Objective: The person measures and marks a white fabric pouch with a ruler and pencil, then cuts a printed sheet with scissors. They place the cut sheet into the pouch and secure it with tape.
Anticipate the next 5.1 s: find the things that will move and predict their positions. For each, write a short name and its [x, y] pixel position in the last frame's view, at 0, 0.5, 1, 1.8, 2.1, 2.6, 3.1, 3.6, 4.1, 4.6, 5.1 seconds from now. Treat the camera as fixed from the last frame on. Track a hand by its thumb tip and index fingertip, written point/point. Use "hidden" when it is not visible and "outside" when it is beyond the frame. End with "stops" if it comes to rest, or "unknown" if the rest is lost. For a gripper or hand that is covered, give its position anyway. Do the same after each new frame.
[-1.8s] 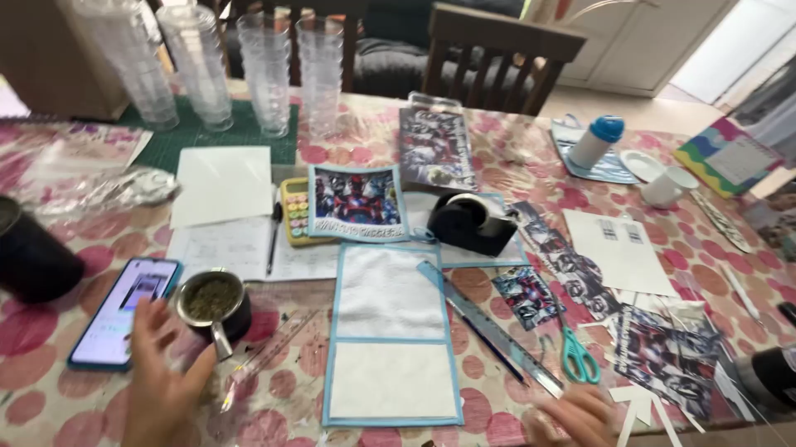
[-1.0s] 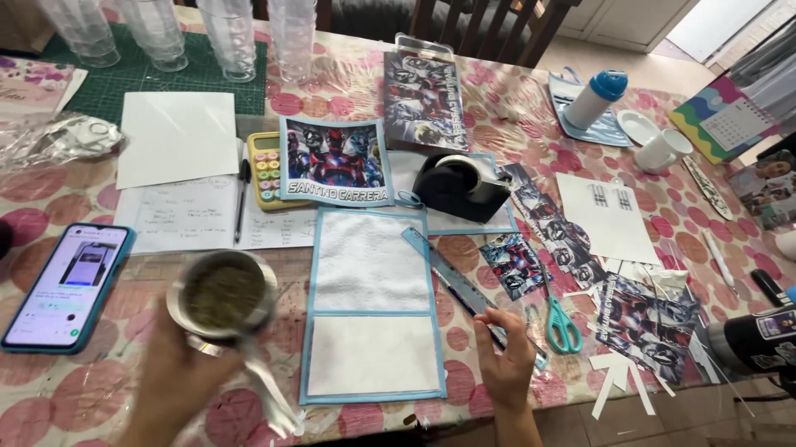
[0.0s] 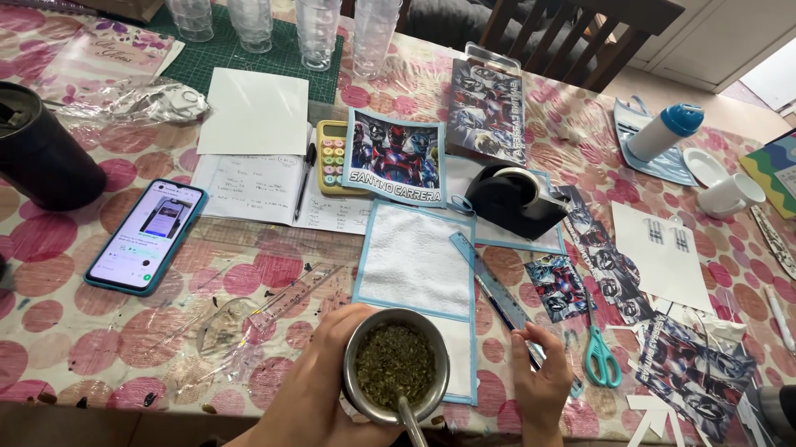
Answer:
dark mate cup with metal straw: [396, 366] [388, 360] [184, 269] [215, 283] stops
left hand: [405, 416]/[381, 314] [399, 416]/[376, 313] [229, 304]/[162, 250] [287, 372]/[291, 356] [357, 354]/[380, 336] [361, 363]/[374, 342] [359, 361]/[374, 342] [351, 360]/[372, 338] stops
right hand: [516, 341]/[528, 326] [520, 337]/[531, 322] [518, 338]/[529, 327] [499, 372]/[501, 360] [462, 371]/[464, 349] [458, 373]/[461, 349] [457, 371]/[460, 347] [435, 374]/[448, 327] [437, 378]/[450, 329] [448, 382]/[456, 333] [463, 379]/[459, 338]

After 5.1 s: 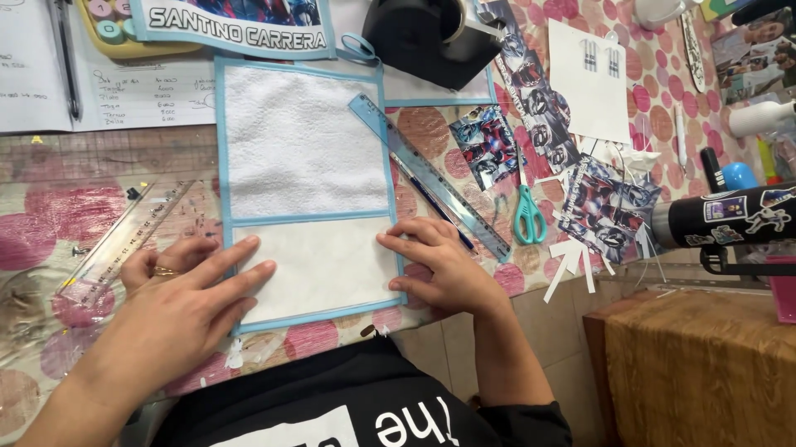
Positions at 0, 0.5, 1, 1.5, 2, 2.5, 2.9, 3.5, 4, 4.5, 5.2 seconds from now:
left hand: [251, 307]/[270, 268] [253, 307]/[271, 271] [254, 306]/[271, 270] [254, 306]/[266, 276] [248, 310]/[239, 227] [247, 307]/[261, 259] [250, 309]/[262, 272] stops

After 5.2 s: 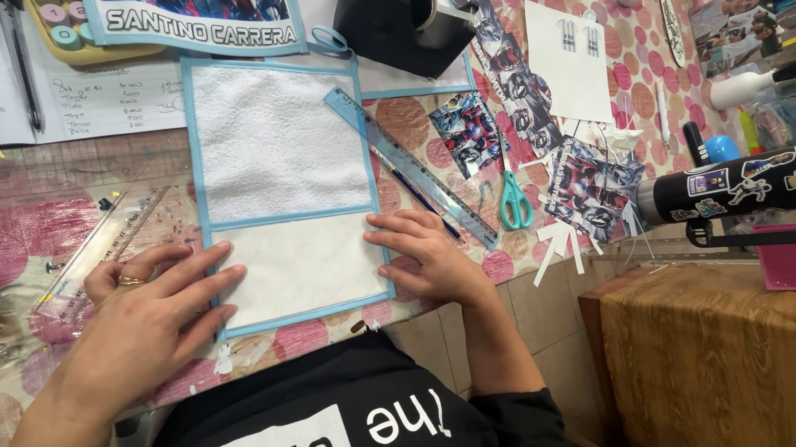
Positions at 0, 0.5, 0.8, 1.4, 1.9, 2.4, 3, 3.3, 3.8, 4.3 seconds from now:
left hand: [230, 311]/[241, 275] [230, 310]/[241, 271] [230, 311]/[242, 271] [232, 312]/[239, 275] [233, 314]/[241, 278] [232, 314]/[238, 278] [232, 314]/[240, 279] [240, 298]/[240, 278] [308, 285]/[325, 267] [307, 294]/[330, 258]
right hand: [381, 269]/[367, 239] [380, 269]/[368, 237] [381, 270]/[368, 236] [380, 270]/[370, 238] [380, 270]/[370, 237] [380, 272]/[370, 238] [380, 270]/[371, 237] [381, 270]/[371, 236] [394, 261]/[385, 229] [438, 223]/[437, 207]

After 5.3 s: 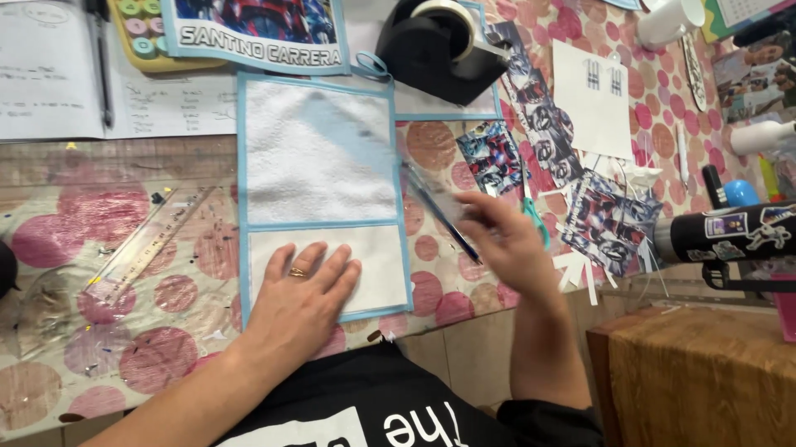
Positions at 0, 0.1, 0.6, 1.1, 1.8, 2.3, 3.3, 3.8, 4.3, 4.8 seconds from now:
translucent blue ruler: [404, 171] [357, 185] [318, 249] [321, 249] [317, 251] [316, 252] [315, 253] [316, 253] stops
dark blue pencil-like brush: [440, 215] [440, 215] [440, 215] [450, 197] [530, 184] [483, 199] [451, 202] [395, 201] [327, 202] [296, 213]
left hand: [332, 296]/[356, 263] [333, 296]/[355, 264] [332, 301]/[356, 267] [348, 296]/[350, 251] stops
right hand: [463, 227]/[454, 202] [431, 240]/[425, 206] [378, 259]/[372, 224] [460, 215]/[459, 204] [506, 189]/[506, 190] [452, 208]/[460, 208] [421, 215]/[429, 208] [368, 219]/[377, 210] [306, 223]/[315, 212] [273, 233]/[286, 217]

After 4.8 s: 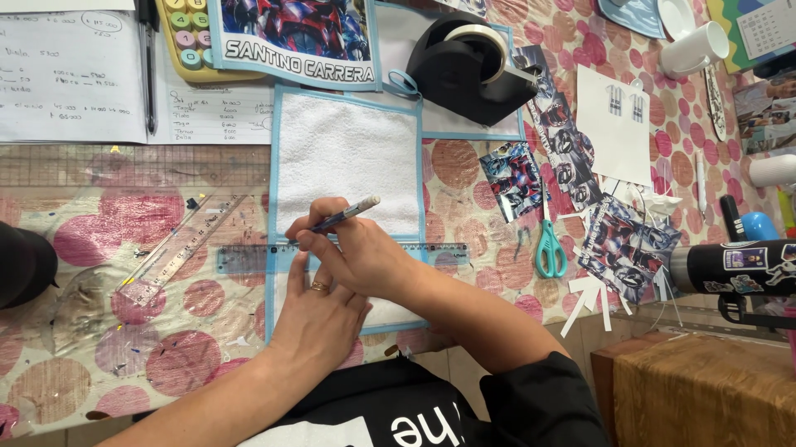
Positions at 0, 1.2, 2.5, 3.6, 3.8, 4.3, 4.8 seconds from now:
translucent blue ruler: [342, 258] [345, 259] [420, 245] [409, 269] stops
dark blue pencil-like brush: [333, 220] [472, 232] [471, 350] [531, 269] [508, 262] [496, 264] [495, 264]
left hand: [364, 305]/[369, 277] [369, 306]/[376, 260] [384, 299]/[390, 281] [399, 322]/[409, 259] stops
right hand: [304, 237]/[317, 222] [471, 241]/[463, 234] [449, 356]/[452, 314] [494, 250]/[479, 242] [463, 251]/[458, 243] [452, 252]/[447, 246] [451, 252]/[446, 247]

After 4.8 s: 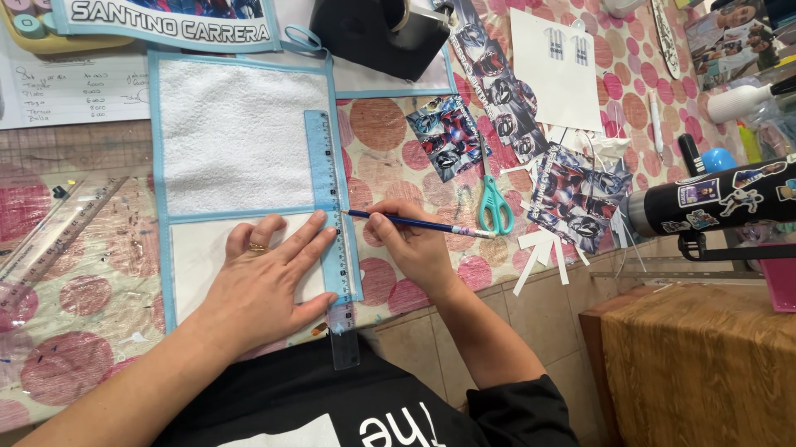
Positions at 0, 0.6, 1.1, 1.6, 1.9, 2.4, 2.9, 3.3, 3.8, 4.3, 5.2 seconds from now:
translucent blue ruler: [332, 241] [333, 241] [333, 241] [332, 241] [332, 240] [332, 240] [333, 240] [332, 240] [332, 240] [332, 238] [388, 202]
dark blue pencil-like brush: [419, 223] [420, 224] [420, 223] [421, 224] [421, 223] [421, 225] [421, 225] [424, 229] [419, 237] [421, 244] [470, 258]
left hand: [325, 299]/[329, 231] [327, 299]/[330, 230] [328, 299]/[330, 230] [328, 299]/[330, 231] [328, 299]/[330, 230] [327, 299]/[330, 231] [327, 300]/[330, 230] [328, 300]/[329, 231] [328, 298]/[330, 230] [330, 298]/[330, 229] [234, 293]/[227, 201]
right hand: [370, 216]/[365, 211] [370, 216]/[365, 212] [370, 217]/[364, 212] [372, 215]/[366, 211] [371, 215]/[366, 211] [371, 216]/[364, 213] [370, 220]/[364, 219] [373, 229]/[367, 232] [372, 248]/[371, 258] [387, 257]/[380, 267] [473, 250]/[456, 225]

